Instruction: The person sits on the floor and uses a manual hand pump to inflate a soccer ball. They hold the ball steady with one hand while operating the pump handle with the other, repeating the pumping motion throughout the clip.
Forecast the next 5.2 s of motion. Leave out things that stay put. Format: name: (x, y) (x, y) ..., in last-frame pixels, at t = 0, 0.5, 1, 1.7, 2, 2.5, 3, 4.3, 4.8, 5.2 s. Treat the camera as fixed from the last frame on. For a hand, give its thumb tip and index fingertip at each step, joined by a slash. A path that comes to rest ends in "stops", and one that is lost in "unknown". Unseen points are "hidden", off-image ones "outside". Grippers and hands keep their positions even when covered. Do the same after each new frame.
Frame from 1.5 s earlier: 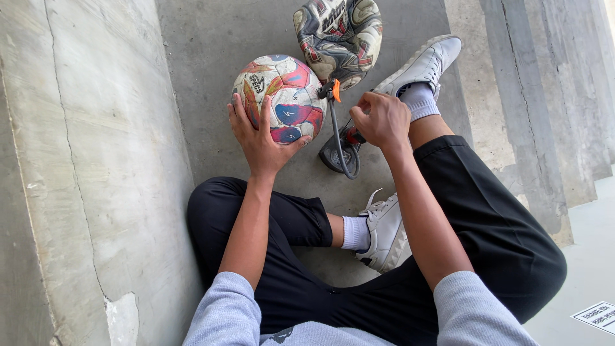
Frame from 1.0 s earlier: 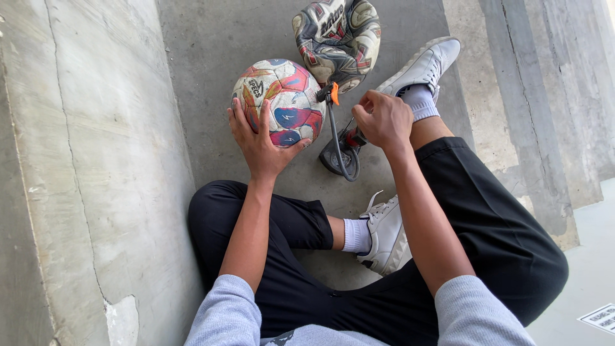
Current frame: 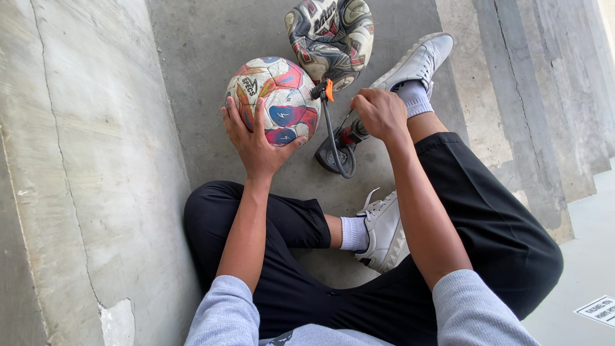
right hand: (355, 100)/(353, 109) (347, 107)/(354, 102) (341, 112)/(351, 116) (339, 108)/(355, 126) (336, 109)/(358, 122) (336, 105)/(358, 125) (336, 105)/(357, 123) (335, 99)/(358, 124) (336, 97)/(358, 123) (332, 100)/(358, 124)

